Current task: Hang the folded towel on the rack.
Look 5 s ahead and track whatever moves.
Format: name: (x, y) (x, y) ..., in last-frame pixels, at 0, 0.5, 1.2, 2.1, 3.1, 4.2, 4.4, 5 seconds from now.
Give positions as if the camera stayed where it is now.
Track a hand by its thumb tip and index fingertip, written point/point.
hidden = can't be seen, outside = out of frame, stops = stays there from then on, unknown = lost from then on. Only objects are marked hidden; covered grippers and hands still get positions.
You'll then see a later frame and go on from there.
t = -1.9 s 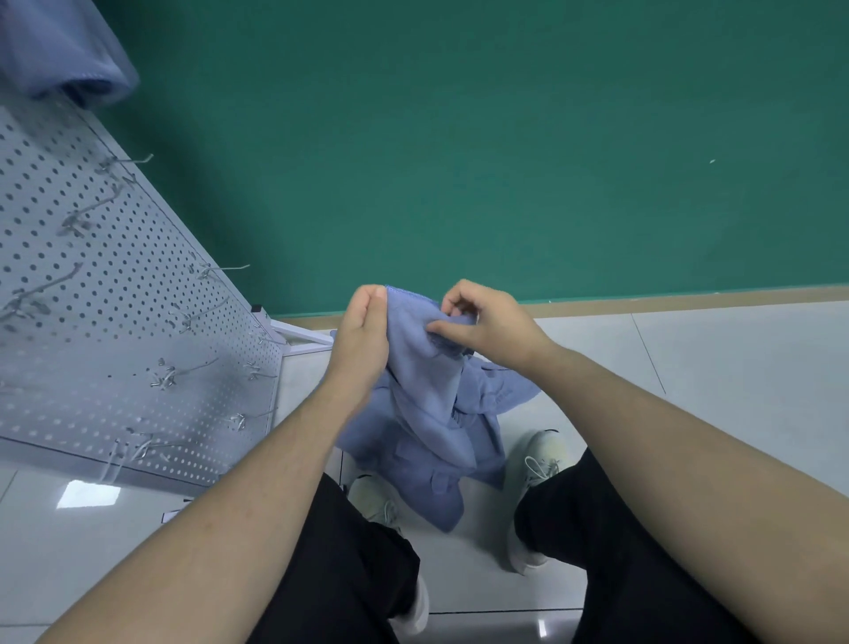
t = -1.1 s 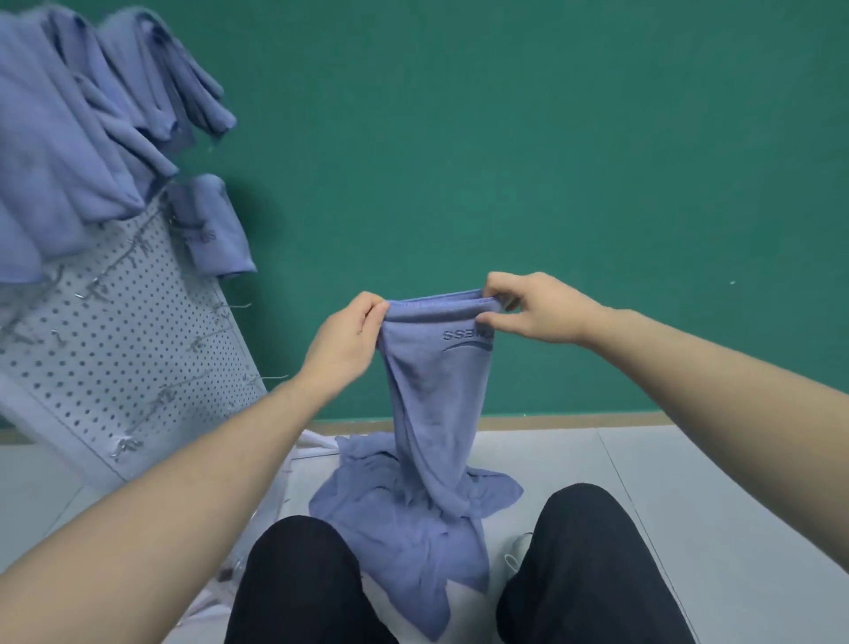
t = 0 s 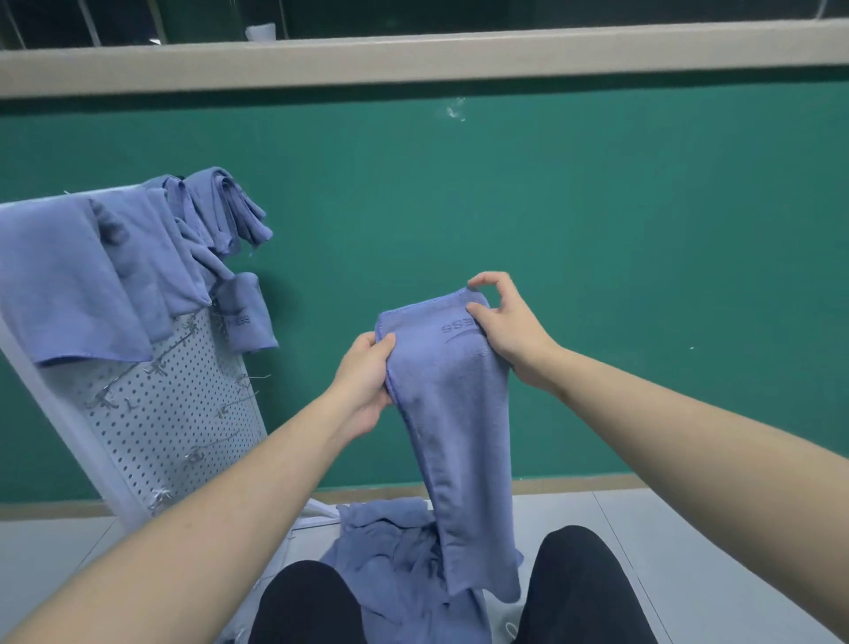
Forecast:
blue towel: (458, 432) (462, 460) (435, 438) (448, 446) (441, 421) (431, 435) (436, 438) (419, 438)
left hand: (396, 334)/(403, 335) (428, 355)/(433, 330) (375, 353)/(387, 328) (412, 361)/(419, 338) (383, 350)/(381, 329) (392, 363)/(394, 354) (392, 373)/(389, 359) (390, 367)/(387, 342)
right hand: (473, 308)/(466, 292) (466, 303)/(457, 293) (442, 346)/(426, 336) (437, 322)/(426, 321) (448, 337)/(431, 318) (449, 351)/(425, 342) (444, 343)/(430, 334) (437, 348)/(427, 325)

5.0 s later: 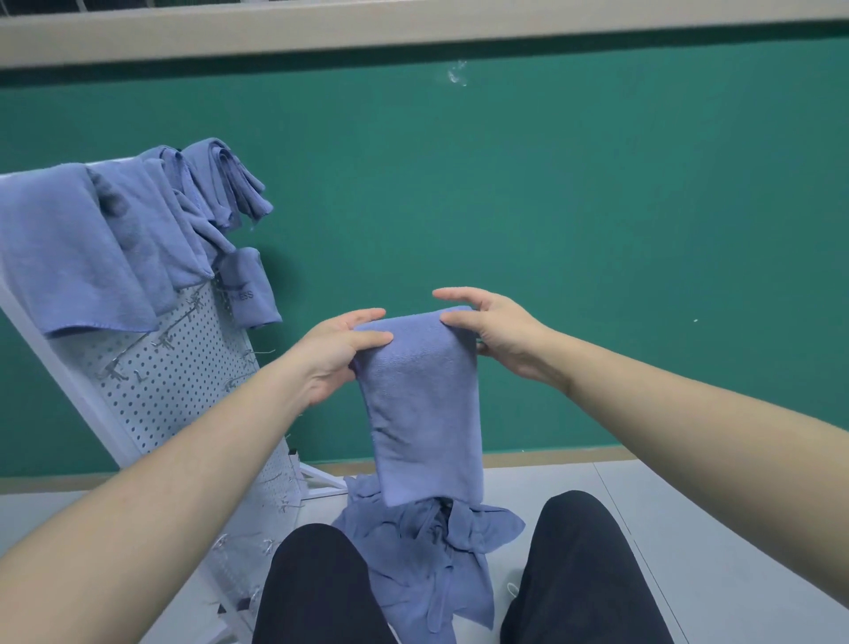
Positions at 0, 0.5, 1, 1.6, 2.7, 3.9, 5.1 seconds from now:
blue towel: (422, 405) (425, 397) (411, 403) (429, 418) (420, 433) (422, 395) (312, 384)
left hand: (393, 337)/(389, 313) (392, 322)/(399, 312) (386, 329)/(387, 314) (392, 351)/(391, 334) (398, 339)/(382, 343) (410, 329)/(399, 319) (307, 372)/(312, 367)
right hand: (439, 317)/(429, 295) (451, 295)/(440, 294) (461, 318)/(448, 304) (458, 336)/(449, 325) (430, 344)/(460, 336) (427, 298)/(405, 310) (330, 334)/(313, 314)

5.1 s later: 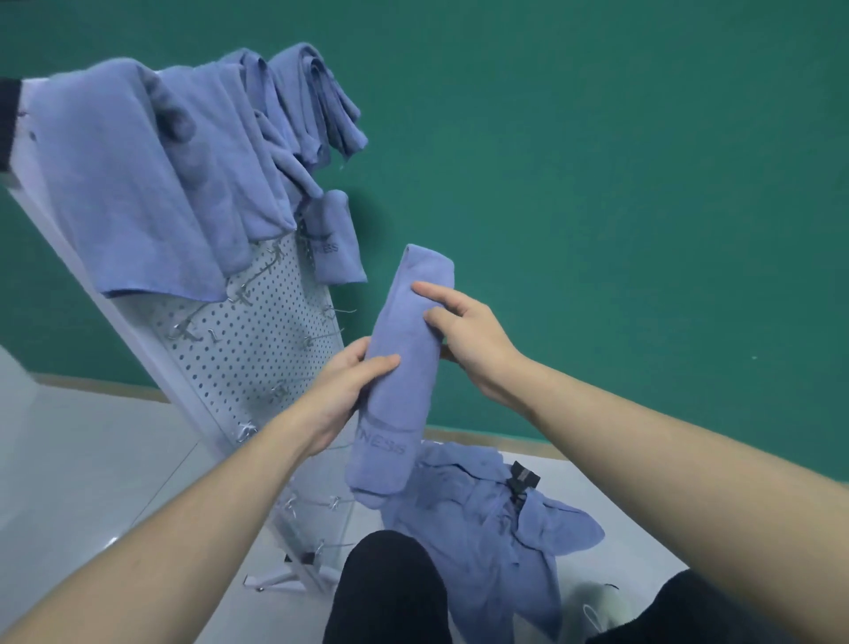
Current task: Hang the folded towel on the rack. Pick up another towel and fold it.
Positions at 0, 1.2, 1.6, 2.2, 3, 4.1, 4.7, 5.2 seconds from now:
blue towel: (402, 374) (345, 298) (333, 278) (316, 271) (321, 275) (322, 263) stops
left hand: (399, 361)/(402, 350) (332, 251)/(325, 221) (296, 229)/(303, 238) (297, 235)/(315, 240) (283, 236)/(290, 251) (342, 320)/(312, 285) (458, 390)/(454, 364) (482, 455)/(484, 449)
right hand: (429, 315)/(411, 286) (361, 236)/(335, 219) (332, 209)/(319, 189) (314, 206)/(315, 207) (315, 222)/(315, 224) (368, 297)/(382, 278) (506, 384)/(503, 378) (524, 454)/(523, 449)

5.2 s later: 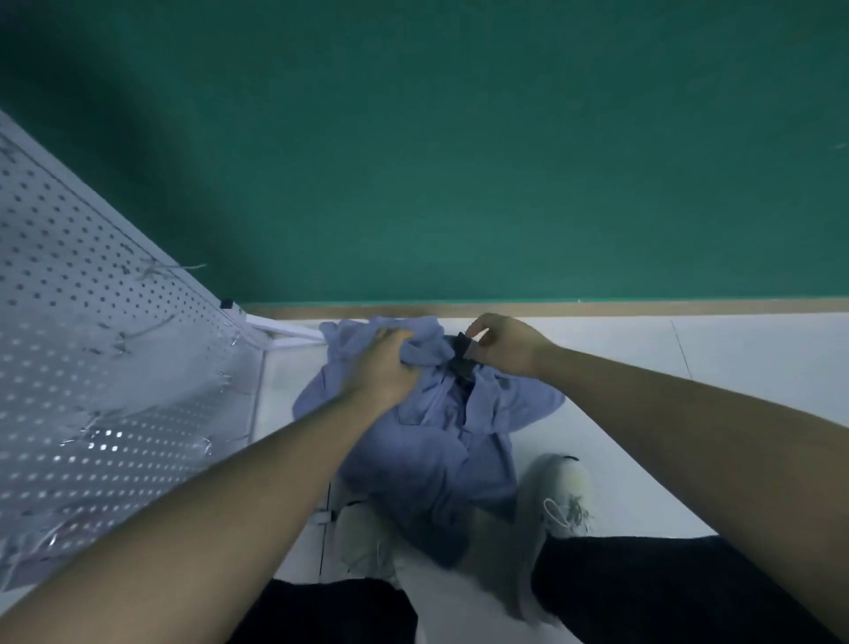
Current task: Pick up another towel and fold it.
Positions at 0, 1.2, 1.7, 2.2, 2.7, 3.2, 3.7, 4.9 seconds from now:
blue towel: (458, 385) (468, 383) (485, 421) (480, 437) (436, 484) (393, 429) (390, 457) (426, 418)
black fabric strap: (462, 356) hidden hidden hidden hidden (429, 416) (442, 421) (605, 553)
left hand: (405, 363)/(408, 348) (437, 361)/(442, 360) (477, 401)/(456, 374) (411, 366)/(415, 385) (409, 368)/(439, 371) (347, 347)/(376, 388) (326, 345)/(325, 386) (384, 336)/(392, 337)
right hand: (470, 352)/(468, 342) (477, 338)/(472, 349) (466, 368)/(464, 373) (489, 362)/(492, 349) (446, 423)/(411, 400) (410, 399)/(418, 354) (422, 357)/(403, 373) (554, 330)/(546, 337)

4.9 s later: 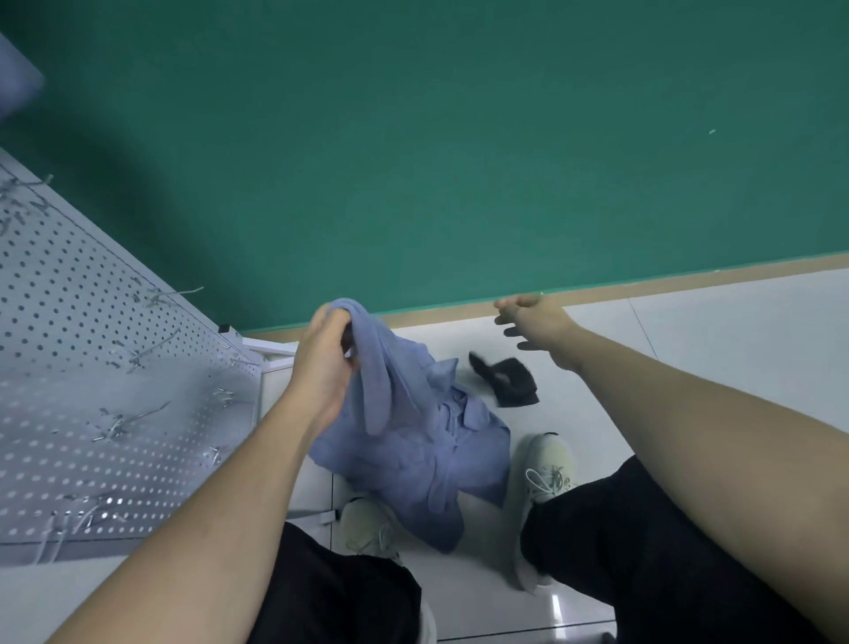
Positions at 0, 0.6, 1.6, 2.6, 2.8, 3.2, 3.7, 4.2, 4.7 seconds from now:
blue towel: (391, 378) (416, 366) (370, 380) (373, 375) (378, 378) (379, 381) (390, 382) stops
left hand: (351, 316)/(356, 314) (382, 301)/(388, 312) (350, 322)/(348, 322) (291, 306)/(283, 308) (299, 320)/(282, 329) (352, 322)/(337, 322) (381, 321)/(381, 320) (375, 318)/(391, 311) (376, 316)/(388, 317)
right hand: (496, 303)/(493, 312) (439, 348)/(448, 329) (419, 360)/(411, 346) (434, 313)/(446, 331) (435, 310)/(473, 324) (422, 312)/(426, 297) (388, 330)/(394, 322) (383, 311)/(395, 318) (389, 320)/(412, 325)

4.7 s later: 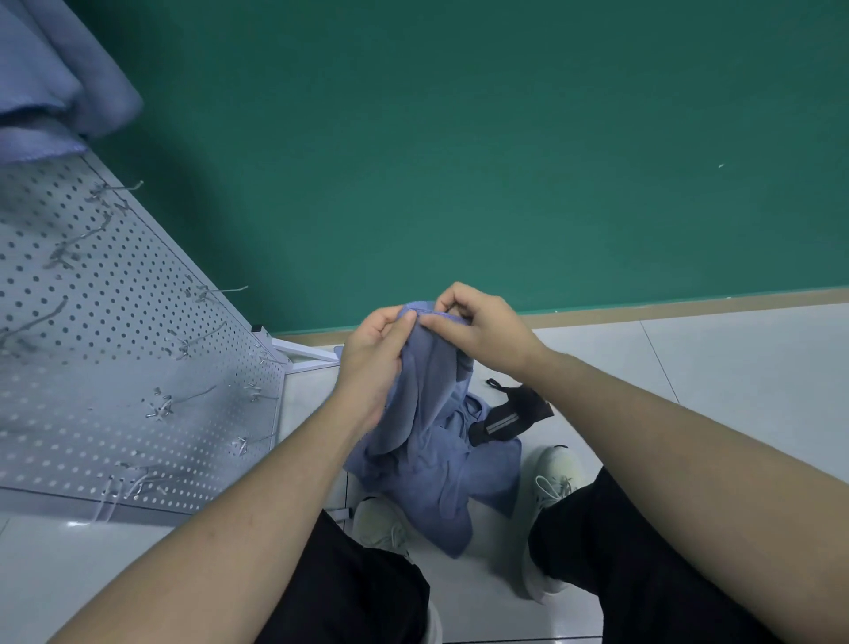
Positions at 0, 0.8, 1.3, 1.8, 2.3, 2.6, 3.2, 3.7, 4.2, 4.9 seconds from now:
blue towel: (418, 378) (424, 337) (542, 466) (545, 471) hidden (753, 562) (521, 538) (763, 594) outside (615, 531)
left hand: (410, 315)/(420, 316) (284, 100)/(273, 149) outside unknown
right hand: (423, 318)/(442, 324) (516, 104)/(577, 105) unknown

